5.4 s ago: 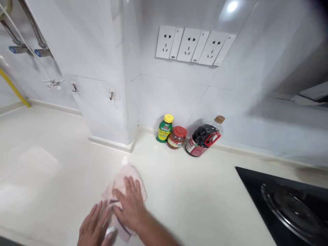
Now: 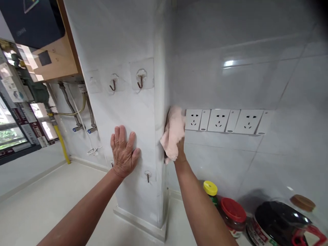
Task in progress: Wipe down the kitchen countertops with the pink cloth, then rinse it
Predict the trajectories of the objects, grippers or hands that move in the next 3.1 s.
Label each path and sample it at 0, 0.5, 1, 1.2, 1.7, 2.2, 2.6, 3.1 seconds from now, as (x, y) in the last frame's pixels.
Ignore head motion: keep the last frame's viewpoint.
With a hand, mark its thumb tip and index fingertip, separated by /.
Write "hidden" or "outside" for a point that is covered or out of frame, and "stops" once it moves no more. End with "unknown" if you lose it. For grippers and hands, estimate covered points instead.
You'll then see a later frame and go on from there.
pink cloth: hidden hidden (153, 134) (161, 189) (141, 118) (112, 139) (126, 135) (116, 125)

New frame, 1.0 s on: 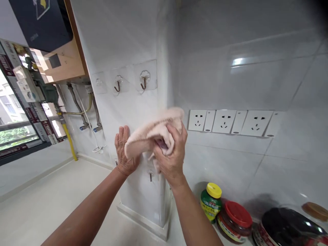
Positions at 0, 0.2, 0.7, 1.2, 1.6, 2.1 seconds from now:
pink cloth: (155, 135) (163, 189) (144, 119) (116, 139) (129, 135) (120, 125)
right hand: (157, 148)/(167, 130) (165, 188)/(172, 176) (139, 133)/(141, 114) (115, 151)/(120, 132) (162, 123)/(173, 113) (158, 124)/(173, 112)

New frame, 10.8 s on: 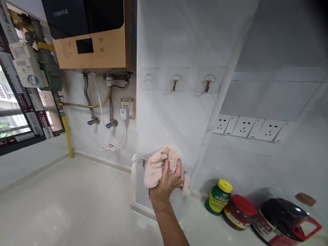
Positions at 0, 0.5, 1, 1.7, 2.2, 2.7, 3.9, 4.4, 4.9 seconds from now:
pink cloth: (164, 169) (175, 208) (173, 226) (170, 236) outside outside outside (117, 242) outside
right hand: (159, 170)/(164, 160) (174, 212)/(167, 207) (175, 230)/(172, 220) (172, 238)/(164, 225) unknown

